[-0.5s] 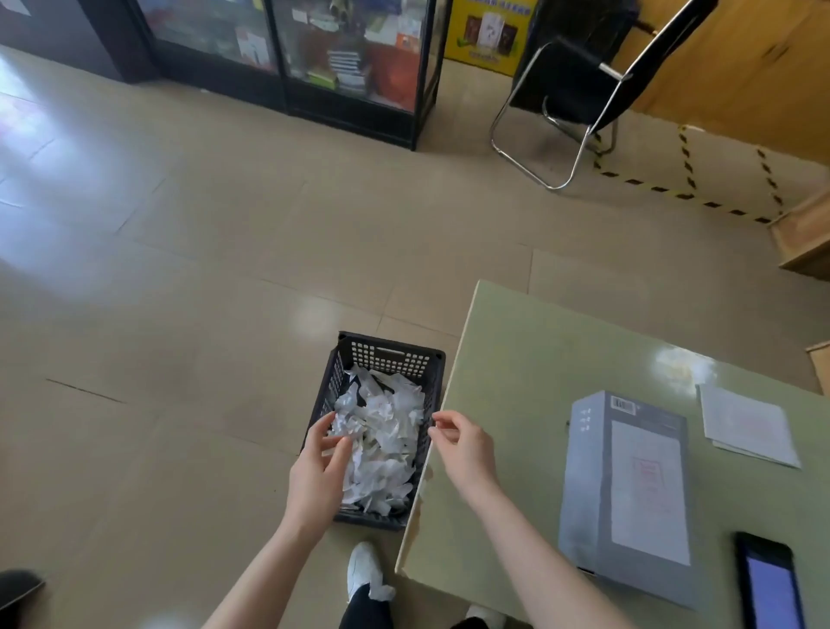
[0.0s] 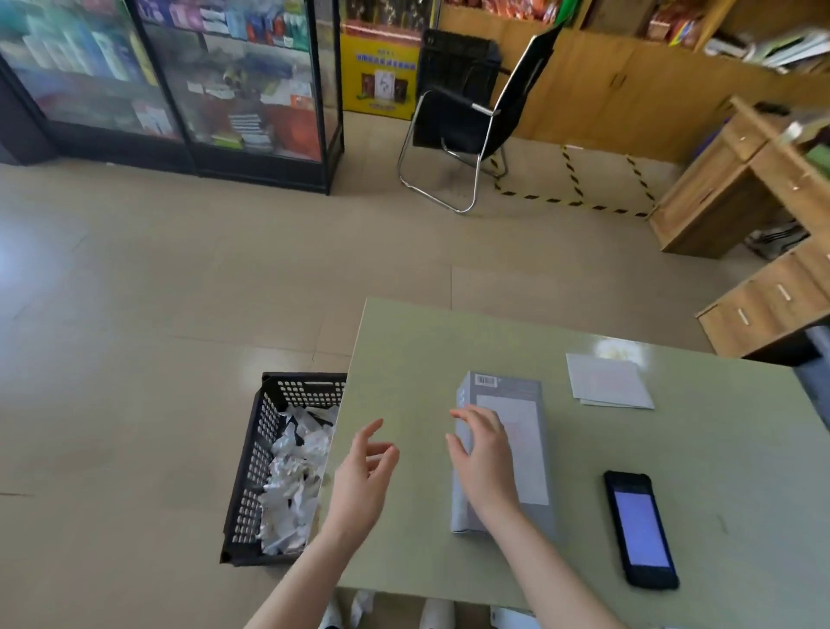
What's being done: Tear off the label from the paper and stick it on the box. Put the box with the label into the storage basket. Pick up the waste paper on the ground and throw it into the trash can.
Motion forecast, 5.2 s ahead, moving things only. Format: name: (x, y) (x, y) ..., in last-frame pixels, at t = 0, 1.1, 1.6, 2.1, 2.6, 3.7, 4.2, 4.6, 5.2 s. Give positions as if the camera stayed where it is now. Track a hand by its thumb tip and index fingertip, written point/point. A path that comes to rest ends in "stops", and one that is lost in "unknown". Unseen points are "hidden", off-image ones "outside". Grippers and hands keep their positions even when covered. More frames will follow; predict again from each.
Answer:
gray box with white label: (508, 454) (521, 449) (742, 544) hidden hidden hidden hidden hidden hidden
left hand: (392, 447)/(386, 421) (523, 498)/(497, 436) (726, 614)/(721, 513) unknown
right hand: (453, 434)/(450, 415) (557, 492)/(581, 447) outside unknown

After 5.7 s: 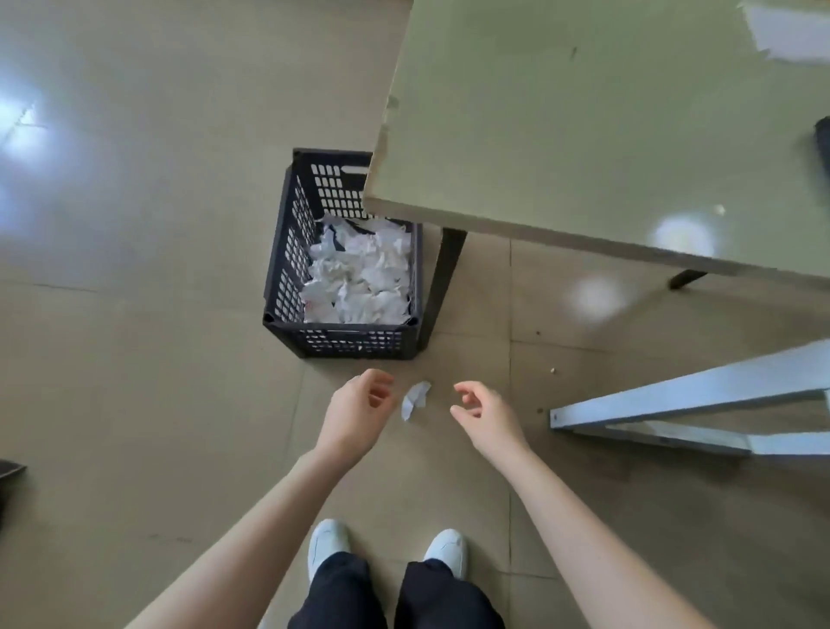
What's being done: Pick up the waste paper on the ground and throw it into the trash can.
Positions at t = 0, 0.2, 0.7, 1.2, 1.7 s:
crumpled white paper scrap: (415, 398) (415, 398) (411, 400) (410, 397) (386, 398)
left hand: (393, 397)/(393, 384) (389, 412)/(389, 401) (397, 412)/(406, 402) (404, 424)/(409, 403) (376, 428)/(378, 403)
right hand: (455, 407)/(455, 390) (429, 417)/(429, 402) (416, 405)/(421, 388) (411, 415)/(410, 394) (392, 424)/(387, 397)

